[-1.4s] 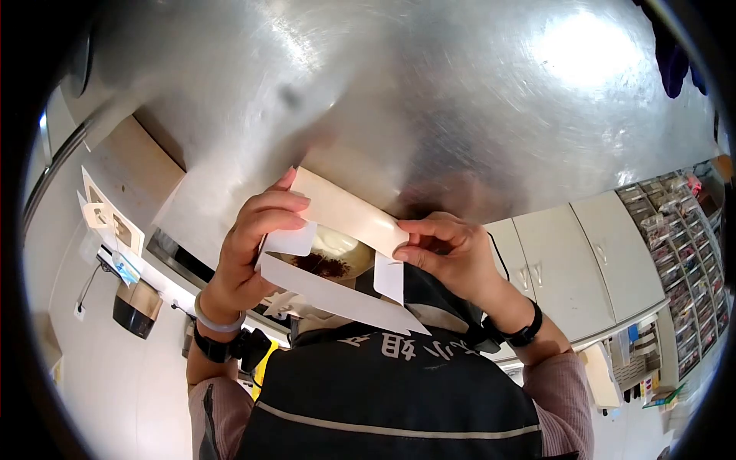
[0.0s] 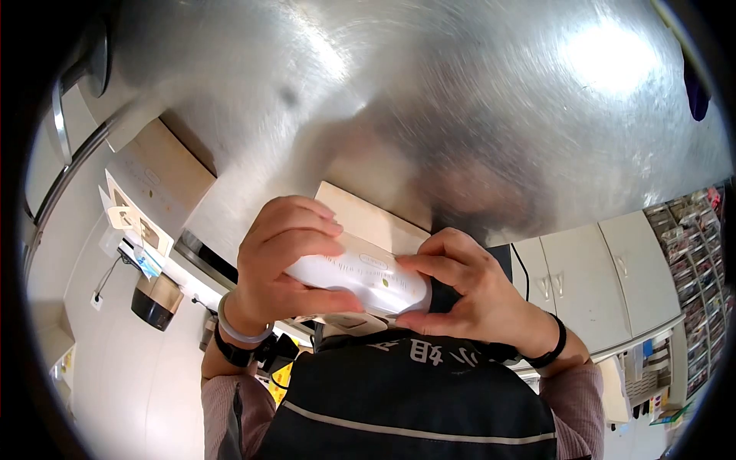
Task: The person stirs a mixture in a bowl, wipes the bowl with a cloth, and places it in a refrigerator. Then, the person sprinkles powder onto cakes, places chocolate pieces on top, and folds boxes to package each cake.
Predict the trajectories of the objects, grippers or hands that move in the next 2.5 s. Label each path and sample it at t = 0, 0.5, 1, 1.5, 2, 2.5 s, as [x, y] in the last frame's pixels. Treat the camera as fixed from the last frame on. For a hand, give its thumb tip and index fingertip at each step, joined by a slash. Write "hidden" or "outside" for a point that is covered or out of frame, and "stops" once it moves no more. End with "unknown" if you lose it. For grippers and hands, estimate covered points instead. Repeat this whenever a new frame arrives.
cream cardboard cake box: [359, 259] [371, 254] [377, 308] [349, 300] [344, 310] [275, 363]
purple cloth: [695, 90] [695, 90] [695, 90] [660, 55] hidden [559, 200]
left hand: [361, 307]/[337, 252] [368, 312]/[367, 261] [349, 335]/[303, 273] [373, 335]/[293, 324] [340, 338]/[310, 332] [278, 373]/[262, 368]
right hand: [408, 318]/[408, 261] [428, 251]/[432, 259] [616, 156]/[628, 142] unknown

